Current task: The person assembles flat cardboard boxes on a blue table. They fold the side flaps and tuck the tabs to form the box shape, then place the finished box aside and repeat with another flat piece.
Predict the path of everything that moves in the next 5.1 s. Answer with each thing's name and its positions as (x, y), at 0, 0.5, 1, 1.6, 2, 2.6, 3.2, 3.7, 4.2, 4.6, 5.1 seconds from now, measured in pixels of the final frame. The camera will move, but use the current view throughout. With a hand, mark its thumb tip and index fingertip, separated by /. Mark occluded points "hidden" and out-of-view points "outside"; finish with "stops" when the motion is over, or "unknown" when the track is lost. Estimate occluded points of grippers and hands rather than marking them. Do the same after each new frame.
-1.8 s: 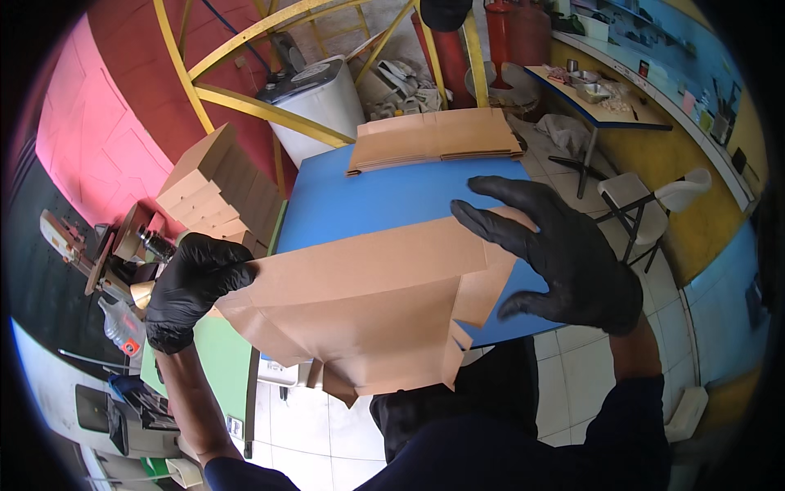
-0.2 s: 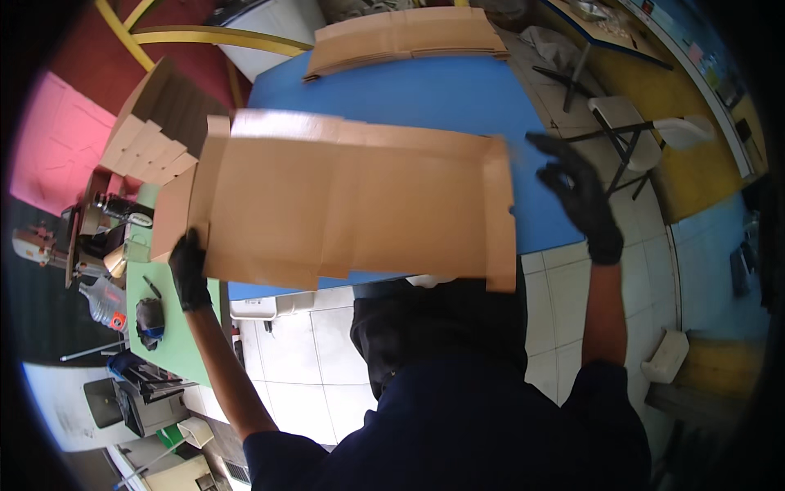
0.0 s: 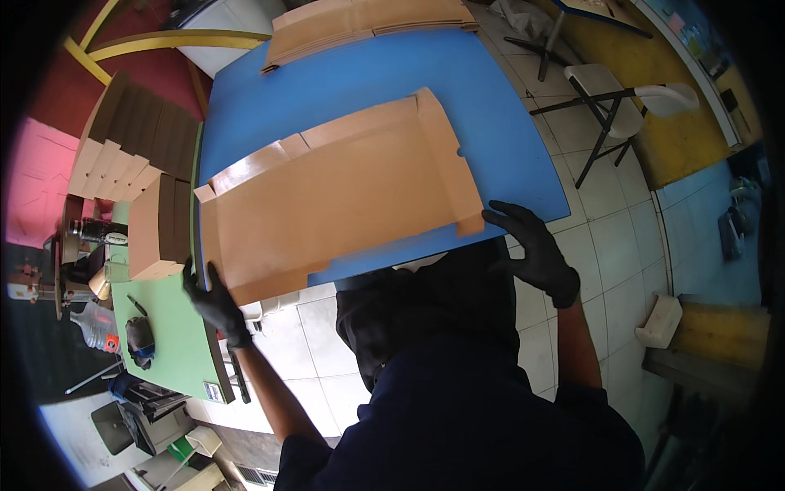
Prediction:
brown cardboard pizza box: (331, 200) (331, 192) (351, 185) (355, 175) (354, 175) (352, 173) (362, 156) (347, 159) (355, 156) stops
left hand: (215, 261)/(199, 256) (433, 225)/(434, 214) (476, 198)/(473, 199) (476, 188)/(468, 191) (475, 188)/(468, 193) (472, 204)/(470, 197) (433, 290)/(434, 268) (437, 276)/(437, 260) (395, 274)/(388, 280) (397, 267)/(387, 268) (388, 266)/(384, 262)
right hand: (495, 255)/(491, 207) (481, 201)/(476, 184) (472, 215)/(489, 186) (485, 209)/(494, 196) (481, 205)/(490, 193) (504, 216)/(513, 194) (473, 231)/(474, 207) (438, 234)/(440, 223) (427, 253)/(425, 237) (413, 261)/(411, 238) (407, 258)/(410, 234)

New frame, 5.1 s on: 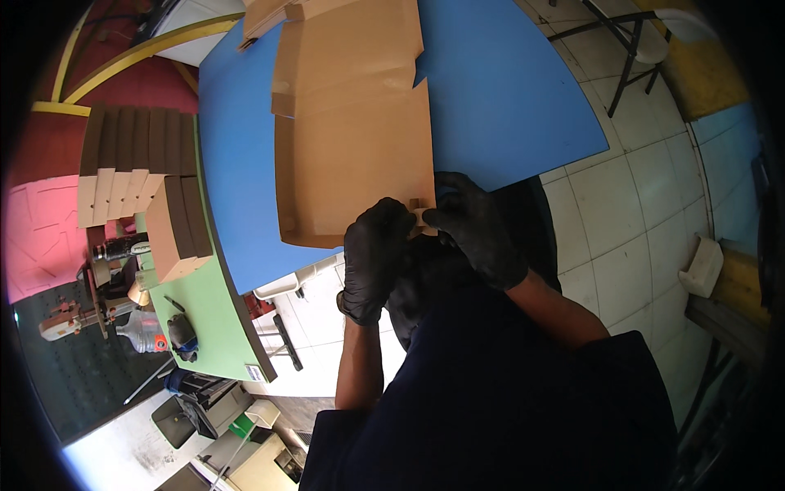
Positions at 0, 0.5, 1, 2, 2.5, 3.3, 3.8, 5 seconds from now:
brown cardboard pizza box: (350, 104) (351, 108) (336, 105) (345, 162) (345, 136) (359, 134) (360, 134) (325, 129)
left hand: (408, 223)/(402, 219) (413, 230)/(412, 212) (399, 206)/(395, 190) (438, 222)/(444, 203) (476, 148)/(474, 141) (506, 123)/(494, 125) (504, 127)/(498, 132) (441, 242)/(428, 225)
right hand: (425, 214)/(427, 184) (426, 213)/(428, 180) (407, 220)/(407, 185) (527, 190)/(514, 175) (519, 146)/(523, 109) (510, 145)/(522, 129) (508, 134)/(519, 120) (479, 193)/(474, 170)

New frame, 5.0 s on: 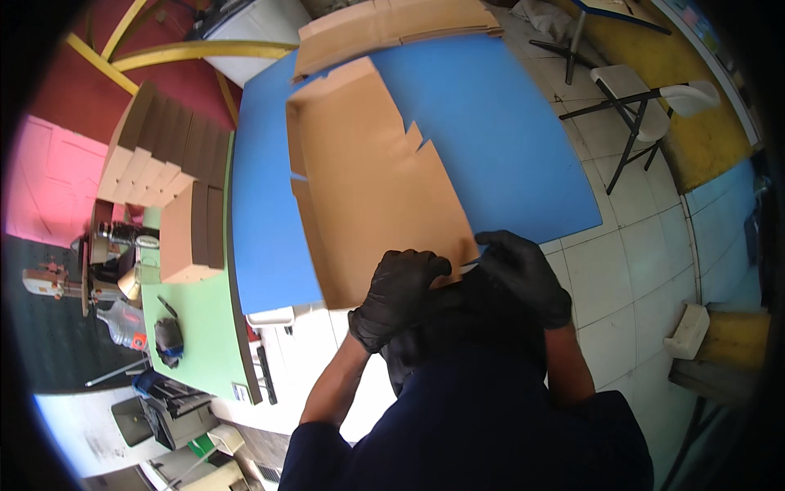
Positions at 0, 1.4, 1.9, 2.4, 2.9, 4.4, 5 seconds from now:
brown cardboard pizza box: (365, 178) (356, 168) (356, 169) (355, 166) (408, 183) (415, 225) (414, 211)
left hand: (451, 294)/(441, 278) (395, 267)/(391, 270) (407, 268)/(407, 261) (423, 254)/(407, 239) (370, 220)/(352, 203) (363, 255)/(361, 253) (356, 239)/(349, 226)
right hand: (488, 255)/(486, 235) (414, 263)/(418, 237) (416, 258)/(419, 227) (438, 248)/(440, 210) (458, 174)/(467, 132) (470, 181)/(470, 185) (482, 193)/(487, 194)

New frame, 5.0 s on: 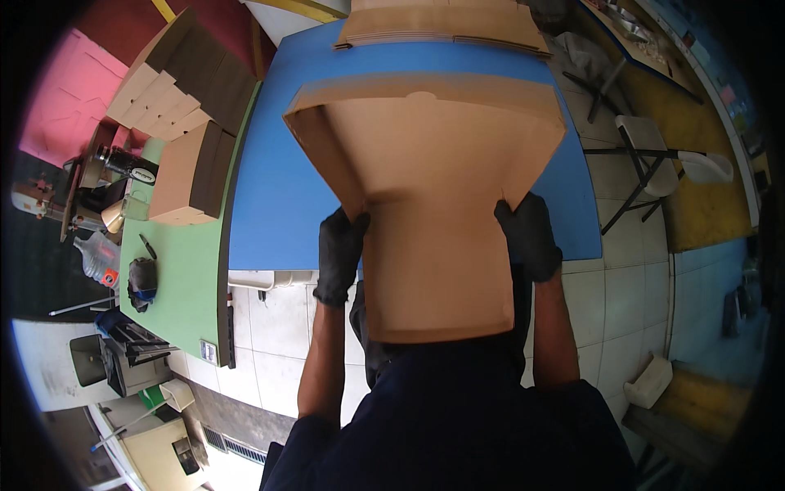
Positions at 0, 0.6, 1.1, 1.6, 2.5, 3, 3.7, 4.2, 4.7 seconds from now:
brown cardboard pizza box: (432, 203) (402, 155) (400, 150) (392, 146) (393, 148) (393, 146) (444, 151) (457, 156) (468, 139)
left hand: (368, 216)/(362, 202) (468, 156)/(460, 170) (457, 165)/(454, 164) (444, 165)/(450, 162) (452, 166)/(457, 165) (449, 167)/(454, 166) (382, 162)/(367, 162) (412, 173)/(400, 158) (421, 182)/(400, 160)
right hand: (500, 202)/(503, 204) (466, 162)/(468, 150) (478, 172)/(474, 157) (467, 164)/(467, 155) (465, 166)/(469, 152) (469, 164)/(477, 148) (514, 176)/(518, 168) (506, 161)/(510, 150) (405, 169)/(411, 172)

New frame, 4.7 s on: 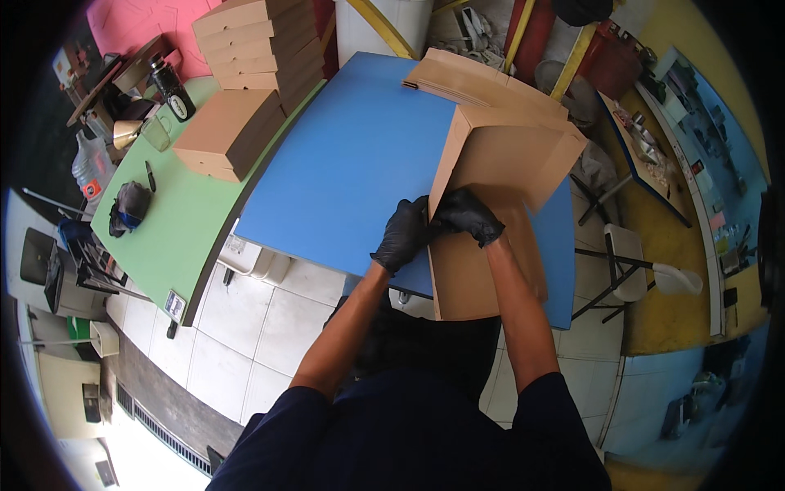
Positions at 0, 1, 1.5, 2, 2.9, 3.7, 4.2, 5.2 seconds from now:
brown cardboard pizza box: (491, 203) (489, 212) (487, 213) (488, 214) (483, 222) (463, 245) (465, 242) (468, 227)
left hand: (438, 225)/(426, 201) (427, 216)/(423, 210) (422, 212)/(420, 209) (425, 214)/(421, 207) (426, 227)/(414, 195) (398, 200)/(412, 179) (394, 289)/(393, 246) (405, 266)/(400, 240)
right hand: (433, 209)/(435, 213) (435, 216)/(433, 218) (434, 209)/(431, 214) (433, 212)/(431, 216) (418, 213)/(420, 216) (534, 232)/(533, 221) (499, 314)/(519, 272) (486, 296)/(494, 270)

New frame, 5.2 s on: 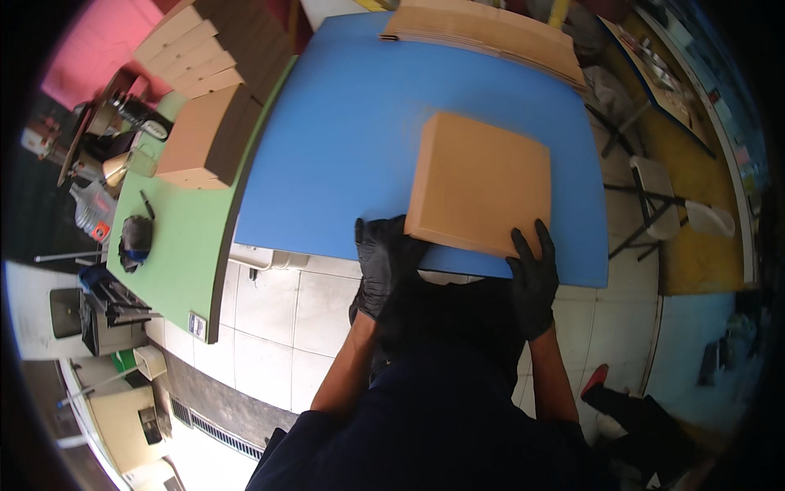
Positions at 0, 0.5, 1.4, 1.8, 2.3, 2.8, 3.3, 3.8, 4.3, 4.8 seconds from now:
brown cardboard pizza box: (482, 184) (436, 194) (196, 126) stops
flat brown cardboard box blank: (491, 31) (491, 31) (491, 31) (491, 31) (491, 31) (479, 29) (478, 30) outside (498, 173) (539, 154)
left hand: (419, 238)/(409, 211) (386, 242)/(337, 225) (169, 163)/(160, 156) (176, 182)/(166, 189) (298, 204)/(297, 204) (295, 206)/(297, 205) (296, 207)/(296, 206) (295, 199)/(295, 197) (272, 189)/(271, 183) (374, 124)/(345, 73)
right hand: (512, 259)/(517, 231) (472, 272)/(464, 245) (482, 240)/(487, 211) (487, 230)/(488, 202) (530, 68)/(528, 60) (535, 68)/(532, 65) (538, 62)/(533, 58) (568, 51)/(557, 39) (597, 184)/(614, 169) (643, 123)/(642, 98)

